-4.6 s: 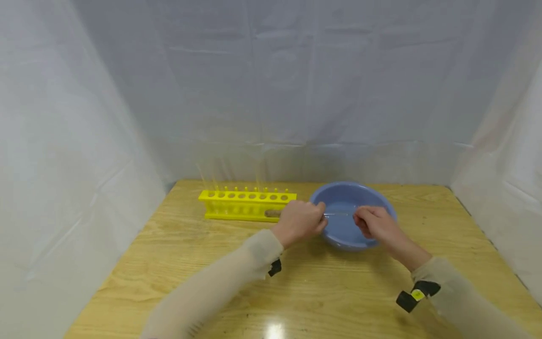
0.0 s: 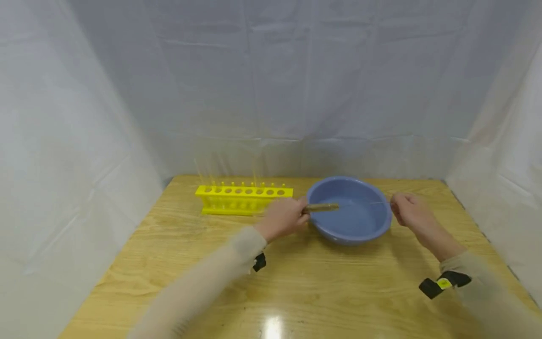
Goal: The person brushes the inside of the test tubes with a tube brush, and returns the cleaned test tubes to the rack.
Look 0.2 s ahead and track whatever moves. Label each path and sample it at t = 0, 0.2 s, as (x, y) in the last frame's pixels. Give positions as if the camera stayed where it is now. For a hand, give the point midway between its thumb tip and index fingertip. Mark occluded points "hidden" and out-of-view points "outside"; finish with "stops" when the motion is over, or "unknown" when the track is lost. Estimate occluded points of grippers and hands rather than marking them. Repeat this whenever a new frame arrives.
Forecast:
right hand: (382, 205) (394, 206)

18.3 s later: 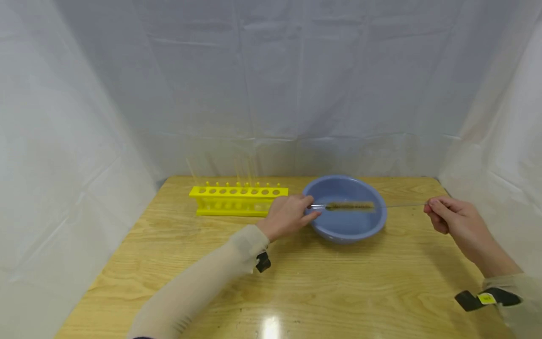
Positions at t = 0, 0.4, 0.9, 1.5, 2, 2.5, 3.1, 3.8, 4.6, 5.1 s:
wire tube brush with brown bristles: (382, 205) (369, 206) (340, 203) (318, 204) (318, 204) (318, 205) (322, 209) stops
clear glass test tube: (294, 208) (299, 208) (302, 206) (305, 204) (306, 205) (305, 206) (307, 209) (307, 210) (309, 212) (310, 212)
left hand: (308, 210) (313, 212) (314, 211) (320, 208) (321, 210) (320, 212) (323, 214) stops
right hand: (413, 207) (399, 205) (370, 202) (343, 202) (342, 203) (349, 207) (352, 211) (354, 209) (355, 214) (353, 209)

